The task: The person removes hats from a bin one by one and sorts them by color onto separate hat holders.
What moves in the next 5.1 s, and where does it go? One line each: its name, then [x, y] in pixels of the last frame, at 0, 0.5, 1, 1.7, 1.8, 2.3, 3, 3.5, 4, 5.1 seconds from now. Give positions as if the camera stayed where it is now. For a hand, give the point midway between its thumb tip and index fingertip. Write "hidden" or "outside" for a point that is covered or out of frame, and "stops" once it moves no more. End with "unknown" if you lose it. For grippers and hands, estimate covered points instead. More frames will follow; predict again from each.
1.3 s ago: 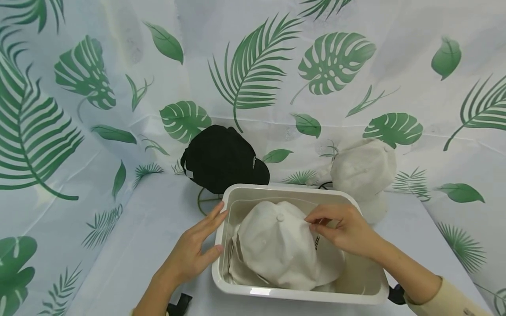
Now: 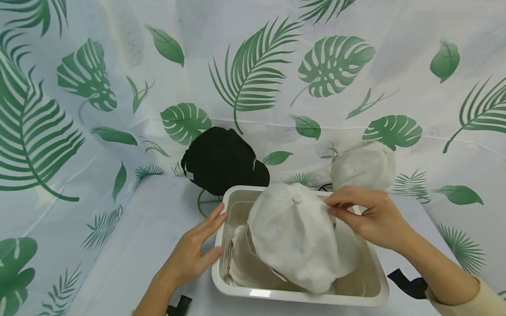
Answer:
white baseball cap: [300, 237] [302, 232] [312, 224] [342, 187] [346, 179] [366, 159] [380, 143] [377, 149] [376, 157] [367, 169]
right hand: [336, 210] [341, 206] [355, 196] [394, 157] [401, 151] [423, 127] [435, 116] [427, 125] [423, 136] [410, 157]

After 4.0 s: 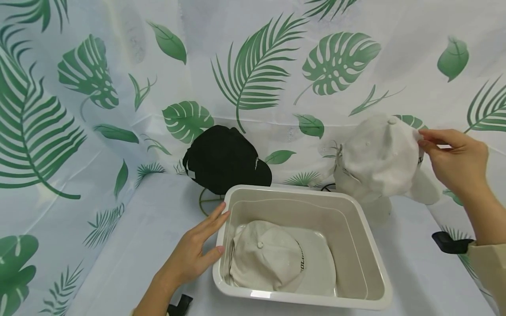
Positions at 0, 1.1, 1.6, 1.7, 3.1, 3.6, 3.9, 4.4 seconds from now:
white baseball cap: [383, 157] [372, 170] [368, 174] stops
right hand: [430, 136] [416, 157] [413, 167] [411, 168] [414, 159] [395, 167] [381, 174] [351, 191]

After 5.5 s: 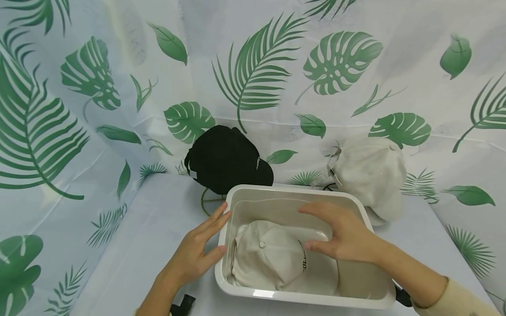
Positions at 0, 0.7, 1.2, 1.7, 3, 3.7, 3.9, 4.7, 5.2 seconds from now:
white baseball cap: [277, 256] [277, 256] [277, 256] [276, 257] [279, 252] [283, 248] [286, 248] [298, 239] [306, 226]
right hand: [310, 227] [295, 245] [290, 254] [295, 250] [306, 241] [315, 234] [318, 231] [336, 220] [348, 209]

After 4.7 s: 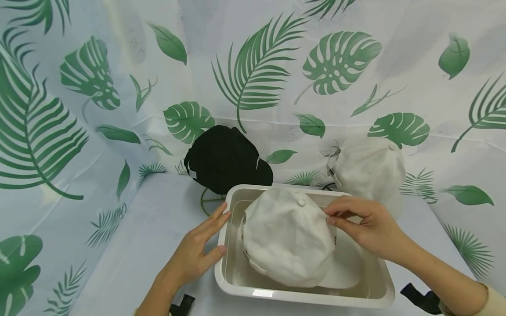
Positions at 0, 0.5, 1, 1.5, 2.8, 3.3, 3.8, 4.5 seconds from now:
white baseball cap: [297, 239] [305, 226] [322, 216] [343, 199] [395, 151] [396, 154] [389, 158] [380, 167]
right hand: [335, 220] [348, 209] [370, 197] [396, 178] [452, 122] [447, 129] [436, 139] [424, 153]

